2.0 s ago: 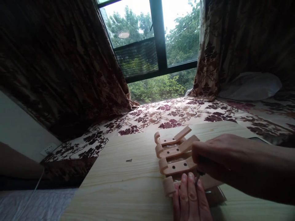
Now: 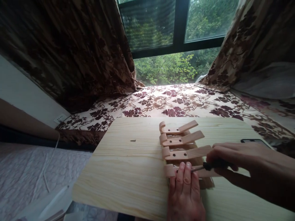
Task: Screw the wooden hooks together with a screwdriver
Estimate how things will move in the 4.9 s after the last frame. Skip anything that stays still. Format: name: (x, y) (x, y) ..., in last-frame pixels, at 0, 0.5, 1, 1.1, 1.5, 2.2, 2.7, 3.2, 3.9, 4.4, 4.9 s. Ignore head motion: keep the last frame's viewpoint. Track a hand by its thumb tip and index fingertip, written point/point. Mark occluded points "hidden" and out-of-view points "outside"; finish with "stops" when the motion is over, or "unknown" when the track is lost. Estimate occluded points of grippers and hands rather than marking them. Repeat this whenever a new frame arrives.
left hand: (197, 187)/(196, 172) (193, 186)/(195, 171) (200, 188)/(193, 169) (200, 188)/(193, 169) (200, 188)/(192, 169) (202, 191)/(192, 170) (199, 188)/(191, 170) (198, 189)/(192, 169) stops

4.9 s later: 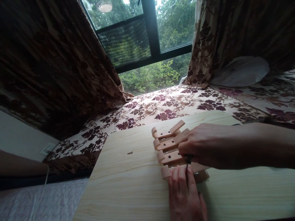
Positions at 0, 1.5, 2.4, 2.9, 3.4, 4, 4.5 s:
black-handled screwdriver: hidden (187, 160) (187, 156) (192, 154) (192, 155) (188, 152) (187, 151)

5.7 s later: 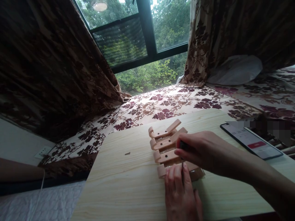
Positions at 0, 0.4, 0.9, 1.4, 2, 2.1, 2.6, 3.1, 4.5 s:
black-handled screwdriver: (183, 149) (183, 149) (182, 149) (182, 149) (181, 152) (180, 156) (182, 155) (184, 155) (189, 146)
right hand: (177, 150)/(184, 153) (178, 150)/(185, 153) (176, 150)/(184, 153) (176, 144)/(183, 147) (180, 153)/(182, 154) (183, 159)/(186, 164) (186, 157)/(187, 162) (188, 156)/(189, 162) (183, 138)/(190, 142)

